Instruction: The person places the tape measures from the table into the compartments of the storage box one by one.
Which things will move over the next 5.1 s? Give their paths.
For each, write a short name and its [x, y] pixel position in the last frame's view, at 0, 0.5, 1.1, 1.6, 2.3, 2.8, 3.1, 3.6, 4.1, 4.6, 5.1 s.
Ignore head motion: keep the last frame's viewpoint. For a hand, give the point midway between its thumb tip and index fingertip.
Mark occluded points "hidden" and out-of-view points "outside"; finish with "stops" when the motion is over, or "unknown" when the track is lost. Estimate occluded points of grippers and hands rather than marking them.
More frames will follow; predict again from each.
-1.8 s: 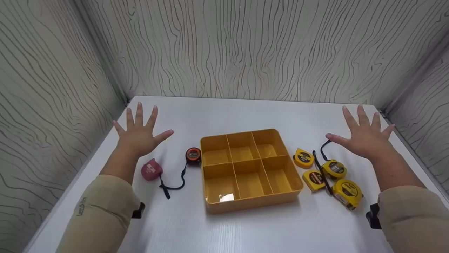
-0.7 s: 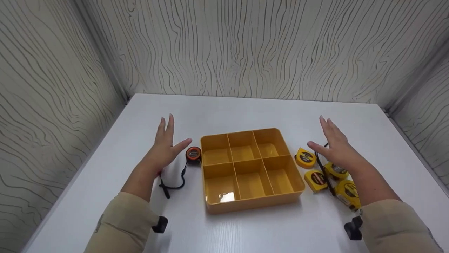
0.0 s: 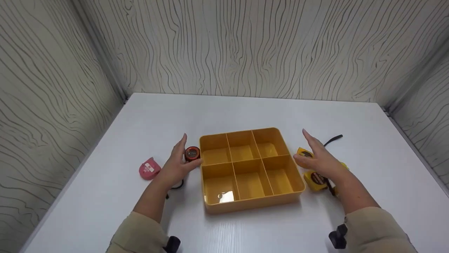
yellow six-compartment storage box: [249, 167] [249, 167] [249, 167] [251, 166] [254, 162] [255, 160] stops
left hand: [201, 152] [209, 163] [211, 168] [213, 165] [218, 158] [220, 153] [221, 152] [218, 152] [217, 156] stops
right hand: [304, 148] [293, 156] [290, 160] [291, 160] [295, 160] [298, 159] [299, 159] [300, 159] [298, 159] [299, 159] [306, 155]

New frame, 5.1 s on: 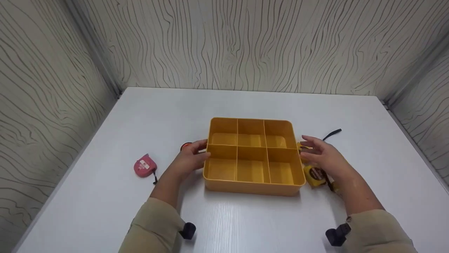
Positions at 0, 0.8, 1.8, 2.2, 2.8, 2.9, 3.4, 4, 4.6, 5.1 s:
medium yellow tape measure with black strap: [337, 163] [337, 163] [335, 163] [335, 163] [336, 159] [336, 159] [337, 159] [341, 157] [348, 146] [343, 137]
right hand: [305, 150] [347, 150] [341, 167] [342, 167] [342, 165] [342, 165] [344, 165] [348, 164] [355, 152] [350, 142]

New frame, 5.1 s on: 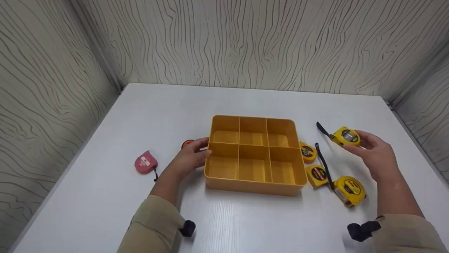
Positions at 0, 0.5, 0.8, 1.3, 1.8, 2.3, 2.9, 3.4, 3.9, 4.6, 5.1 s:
medium yellow tape measure with black strap: [347, 137] [343, 123] [341, 114] [338, 101] [330, 98] [314, 107] [299, 120] [293, 126] [290, 133] [289, 136] [287, 136]
right hand: [354, 143] [352, 129] [350, 120] [346, 107] [338, 104] [322, 112] [306, 125] [299, 131] [296, 138] stops

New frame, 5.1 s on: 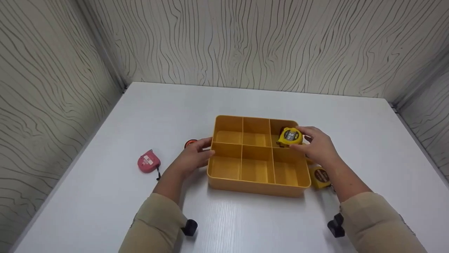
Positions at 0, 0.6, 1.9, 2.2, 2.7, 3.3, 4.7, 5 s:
large yellow tape measure with black strap: [350, 193] [350, 193] [350, 193] [350, 193] [350, 193] [351, 193] [342, 175] [342, 176]
right hand: [297, 142] [302, 138] [333, 142] [348, 151] [357, 168] [355, 184] [345, 175] [346, 179]

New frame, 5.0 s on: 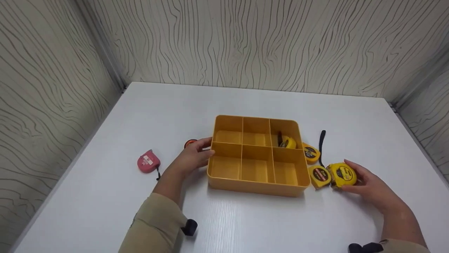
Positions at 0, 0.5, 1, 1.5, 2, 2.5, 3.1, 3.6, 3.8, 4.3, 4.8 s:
large yellow tape measure with black strap: [342, 175] [342, 175] [346, 172] [353, 160] [357, 149] [360, 136] [357, 124] [344, 127] [344, 125] [322, 138] [303, 150]
right hand: [345, 179] [345, 180] [350, 176] [358, 165] [361, 155] [365, 142] [364, 130] [352, 134] [351, 133] [329, 145] [309, 155]

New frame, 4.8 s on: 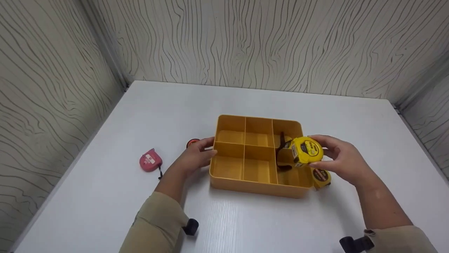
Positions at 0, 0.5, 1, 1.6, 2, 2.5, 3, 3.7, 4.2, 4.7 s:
large yellow tape measure with black strap: [307, 151] [298, 157] [297, 163] [288, 174] stops
right hand: [312, 156] [303, 163] [302, 168] [300, 157] [303, 157] [317, 155] [327, 162] [324, 176] [319, 182] [319, 182]

